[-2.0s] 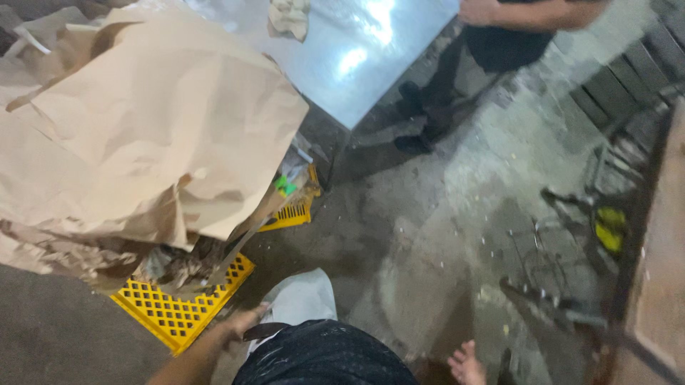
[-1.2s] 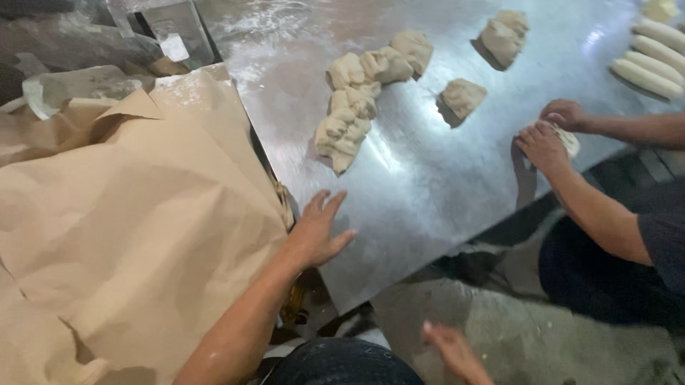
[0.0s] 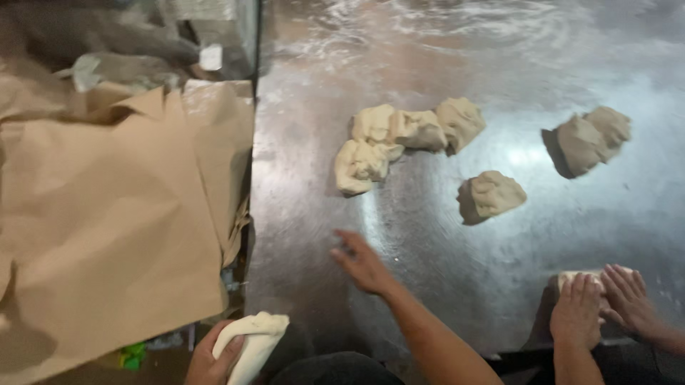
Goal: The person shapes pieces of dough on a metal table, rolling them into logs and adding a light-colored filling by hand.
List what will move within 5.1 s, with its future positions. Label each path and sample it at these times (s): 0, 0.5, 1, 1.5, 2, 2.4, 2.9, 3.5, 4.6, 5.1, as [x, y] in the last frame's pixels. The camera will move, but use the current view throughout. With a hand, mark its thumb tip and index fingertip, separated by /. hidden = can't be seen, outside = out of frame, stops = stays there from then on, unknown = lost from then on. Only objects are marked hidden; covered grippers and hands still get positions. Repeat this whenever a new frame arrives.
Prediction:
pale dough piece: [253, 340] [302, 249] [309, 244] [290, 238] [305, 242] [312, 261] [331, 236] [327, 234] [310, 226] [310, 226]
left hand: [242, 331]/[247, 320] [288, 307]/[258, 244] [268, 323]/[260, 277] [225, 268]/[251, 259] [250, 293]/[256, 268] [252, 282]/[274, 298] [317, 298]/[323, 266] [286, 252]/[274, 223] [279, 233]/[284, 215] [275, 235]/[282, 225]
right hand: [334, 252]/[337, 231] [308, 243]/[297, 241] [301, 272]/[280, 255] [261, 273]/[265, 253] [268, 282]/[278, 256] [322, 280]/[310, 251] [307, 299]/[328, 266] [331, 250]/[344, 224] [317, 251]/[322, 227] [313, 221]/[317, 219]

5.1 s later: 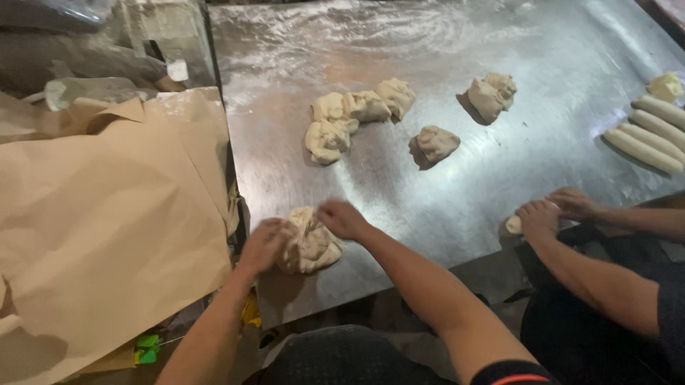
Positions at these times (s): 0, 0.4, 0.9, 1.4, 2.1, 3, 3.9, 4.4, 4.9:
pale dough piece: [309, 240] [302, 259] [291, 251] [296, 261] [287, 245] [288, 246] [290, 236] [290, 243] [286, 236]
left hand: [285, 236]/[288, 230] [274, 249]/[272, 243] [267, 242]/[267, 237] [261, 251]/[259, 242] [282, 234]/[266, 218] [290, 235]/[279, 226] [293, 245]/[278, 224] [287, 240]/[283, 230] [286, 241]/[278, 224]
right hand: [318, 215]/[320, 217] [281, 215]/[291, 221] [278, 232]/[287, 233] [275, 236]/[286, 240] [282, 205]/[297, 219] [281, 215]/[290, 217] [287, 224]/[291, 226] stops

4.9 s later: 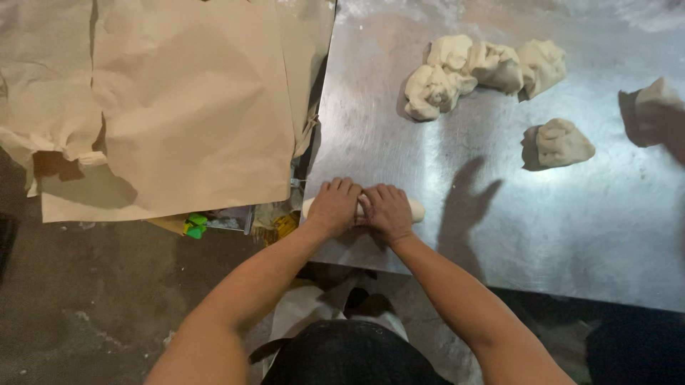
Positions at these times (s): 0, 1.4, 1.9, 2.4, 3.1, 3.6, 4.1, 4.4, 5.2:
pale dough piece: [363, 210] [376, 234] [408, 217] hidden hidden hidden hidden hidden hidden
pale dough piece: [433, 91] [433, 91] [433, 91] [433, 91] [440, 97] [387, 169] [389, 202] [365, 233] [301, 264]
left hand: [361, 215]/[358, 194] [364, 258]/[365, 221] [394, 228]/[403, 183] [350, 206]/[341, 181] [364, 203]/[354, 188] [361, 199]/[351, 181] [376, 200]/[349, 177] [361, 203]/[363, 198] [306, 214]/[310, 186]
right hand: [364, 203]/[367, 197] [383, 256]/[401, 226] [394, 217]/[404, 200] [598, 153]/[646, 145] [415, 141]/[419, 128] [375, 200]/[386, 169] [389, 189]/[389, 191] [389, 213]/[387, 202] [358, 239]/[372, 191]

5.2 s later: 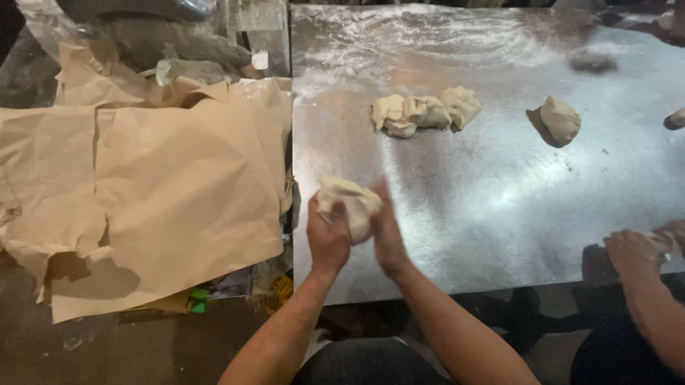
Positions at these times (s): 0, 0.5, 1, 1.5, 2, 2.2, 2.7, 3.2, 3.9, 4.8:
pale dough piece: [349, 207] [379, 216] [365, 201] [375, 212] [374, 216] [376, 215] [379, 205] [374, 226] [373, 237] [376, 238]
left hand: [337, 199]/[331, 189] [374, 203]/[380, 204] [368, 252]/[369, 217] [347, 219]/[335, 205] [360, 218]/[356, 211] [363, 214]/[352, 210] [368, 238]/[364, 211] [366, 216]/[351, 205] [374, 232]/[359, 217] [382, 246]/[361, 227]
right hand: [379, 208]/[379, 181] [430, 207]/[385, 189] [370, 246]/[377, 216] [385, 239]/[386, 219] [383, 214]/[380, 222] [366, 187]/[368, 190] [374, 243]/[377, 220] [356, 197]/[363, 203] [367, 213]/[372, 219] [371, 226]/[376, 227]

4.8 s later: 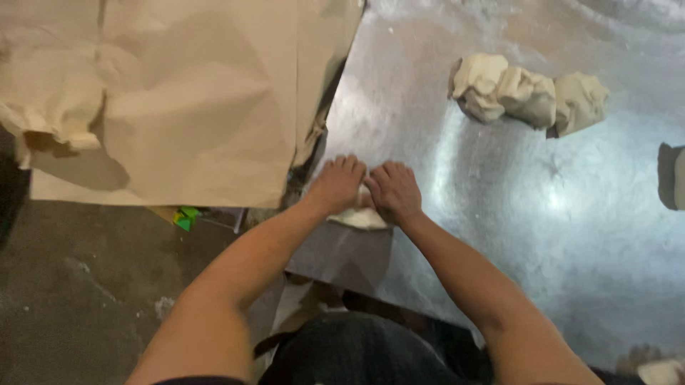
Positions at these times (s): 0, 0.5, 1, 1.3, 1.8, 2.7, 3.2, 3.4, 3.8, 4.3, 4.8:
pale dough piece: [362, 209] [359, 211] [364, 194] [366, 194] [355, 221] [398, 167] [393, 228] [416, 221] [472, 225] [504, 243] outside
left hand: [371, 213]/[360, 181] [370, 209]/[358, 179] [369, 203]/[358, 177] [366, 200]/[360, 176] [353, 234]/[361, 203] [419, 145]/[411, 105] [360, 236]/[384, 194] [406, 233]/[431, 189] [413, 209]/[435, 175] [532, 238]/[551, 204] outside
right hand: [369, 186]/[375, 189] [366, 185]/[372, 189] [366, 186]/[371, 181] [368, 185]/[372, 177] [373, 234]/[373, 203] [422, 148]/[448, 125] [376, 258]/[404, 221] [399, 222]/[425, 201] [530, 214]/[534, 205] [616, 240]/[619, 216] outside

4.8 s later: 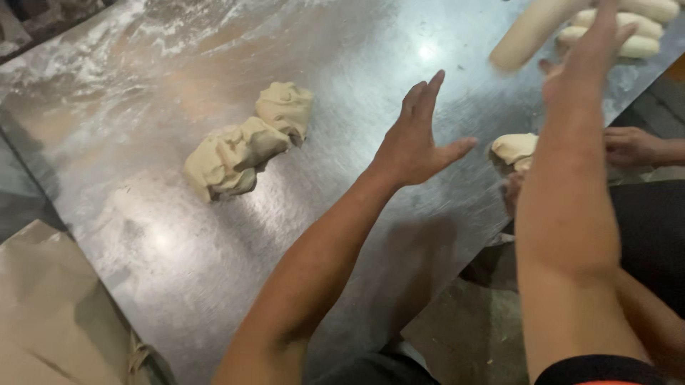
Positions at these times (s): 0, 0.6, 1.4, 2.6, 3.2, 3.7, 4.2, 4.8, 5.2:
pale dough piece: [532, 29] [544, 13] outside outside hidden hidden hidden hidden hidden
pale dough piece: [285, 109] [307, 124] [335, 307] outside outside outside outside outside outside
left hand: [476, 156]/[440, 80] [292, 327]/[286, 312] [341, 318]/[309, 279] outside outside [223, 384]/[190, 358] [213, 383]/[213, 360] outside/[203, 355] outside/[195, 364]
right hand: outside/[613, 13] [309, 134]/[304, 88] [380, 291]/[375, 267] outside outside [267, 346]/[276, 297] [237, 351]/[248, 340] outside/[202, 372] [211, 367]/[226, 362]

